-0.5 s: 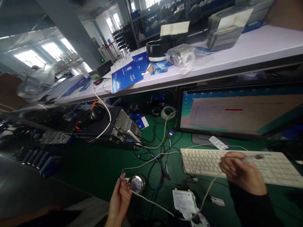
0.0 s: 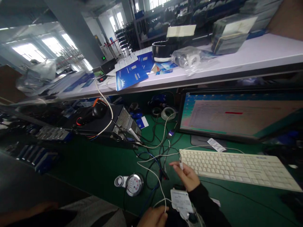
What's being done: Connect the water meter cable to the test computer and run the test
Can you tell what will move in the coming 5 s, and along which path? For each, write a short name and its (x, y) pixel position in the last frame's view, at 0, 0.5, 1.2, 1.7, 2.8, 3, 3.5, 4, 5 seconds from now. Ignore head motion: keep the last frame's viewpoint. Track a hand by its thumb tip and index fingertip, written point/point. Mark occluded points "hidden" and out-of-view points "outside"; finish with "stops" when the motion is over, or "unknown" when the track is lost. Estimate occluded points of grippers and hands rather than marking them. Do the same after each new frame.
white cable with plug: (165, 205) (151, 201) (149, 201) (143, 194) (149, 209) (145, 209) (139, 203) (122, 207) (122, 205)
left hand: (167, 215)/(171, 211) (151, 202)/(156, 204) (151, 203)/(154, 205) (145, 196)/(146, 202) (150, 211)/(151, 220) (146, 211)/(148, 220) (139, 201)/(142, 211) (120, 208)/(126, 214) (122, 206)/(126, 212)
right hand: (174, 165)/(170, 166) (154, 188)/(150, 192) (154, 198)/(151, 204) (155, 166)/(153, 164) (147, 146)/(150, 152) (151, 145)/(154, 150) (155, 154)/(153, 152) (139, 147)/(139, 149) (136, 143)/(137, 144)

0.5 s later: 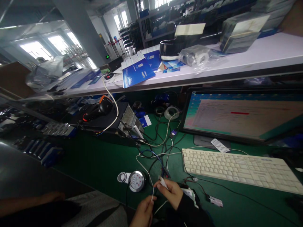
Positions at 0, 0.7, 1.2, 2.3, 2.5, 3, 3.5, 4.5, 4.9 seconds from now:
white cable with plug: (153, 197) (151, 197) (145, 190) (150, 205) (147, 204) (141, 198) (125, 201) (124, 200) (125, 197)
left hand: (153, 197)/(158, 201) (153, 198)/(155, 201) (147, 191)/(148, 198) (152, 206)/(153, 215) (148, 206)/(150, 215) (141, 196)/(144, 206) (123, 202)/(128, 208) (125, 200)/(129, 206) (126, 197)/(129, 204)
right hand: (156, 184)/(153, 188) (156, 194)/(153, 200) (157, 163)/(155, 161) (149, 144)/(153, 150) (153, 143)/(156, 148) (157, 152)/(155, 150) (141, 145)/(141, 146) (138, 140)/(139, 142) (138, 140)/(138, 142)

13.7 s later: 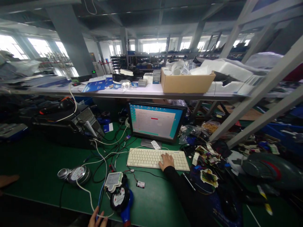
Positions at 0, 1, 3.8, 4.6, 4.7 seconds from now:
white cable with plug: hidden (94, 204) (101, 196) outside outside
black computer mouse: (231, 207) (231, 207) (231, 207) (226, 201) (223, 201)
right hand: (160, 162)/(161, 156) (160, 161)/(162, 155) (157, 138)/(156, 129) (223, 201)/(226, 193) (219, 199)/(223, 191)

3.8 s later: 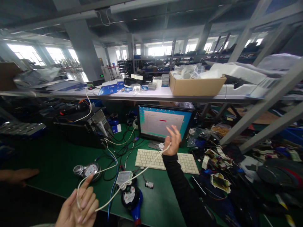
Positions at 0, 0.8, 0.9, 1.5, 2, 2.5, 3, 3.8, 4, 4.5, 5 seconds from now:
white cable with plug: (118, 190) (162, 223) outside (144, 219) (145, 218) (145, 220) (145, 223) (141, 215) (140, 216) (136, 216) (139, 220)
black computer mouse: (238, 209) (240, 207) (237, 207) (238, 204) (238, 203) (238, 203) (243, 211) hidden hidden hidden hidden
left hand: (87, 185)/(94, 175) (132, 164)/(128, 153) (136, 168)/(133, 159) (138, 192)/(143, 187) (138, 192)/(144, 187) (138, 193)/(143, 187) (138, 194)/(142, 188) (137, 194)/(142, 187) (135, 195)/(141, 189) (132, 195)/(138, 189) (135, 196)/(140, 190)
right hand: (168, 138)/(166, 130) (237, 208)/(240, 200) (233, 205)/(236, 198) (231, 203)/(234, 196) (232, 202)/(234, 196) (231, 203)/(234, 196) (219, 189)/(225, 181) (169, 162)/(170, 156) (169, 162)/(170, 156) (171, 164)/(173, 157) (168, 161)/(171, 155)

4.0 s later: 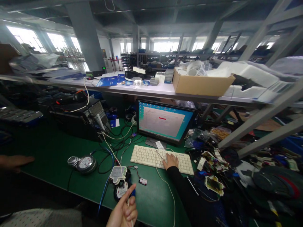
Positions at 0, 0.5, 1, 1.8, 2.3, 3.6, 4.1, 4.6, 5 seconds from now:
white cable with plug: (130, 212) (127, 212) (129, 216) (116, 199) (102, 177) (97, 161) (96, 162) (91, 164) (97, 159)
white USB antenna adapter: (100, 122) (100, 122) (100, 122) (100, 122) (100, 122) (100, 122) (108, 126) (116, 129) (116, 129)
left hand: (127, 191)/(134, 185) (125, 191)/(131, 185) (127, 192)/(133, 187) (117, 195)/(129, 196) (95, 171)/(103, 176) (91, 144)/(97, 149) (88, 146)/(96, 151) (86, 148)/(94, 152) (95, 143)/(103, 147)
right hand: (164, 161)/(167, 155) (167, 163)/(169, 156) (164, 160)/(167, 154) (124, 147)/(123, 148) (107, 136)/(107, 142) unknown

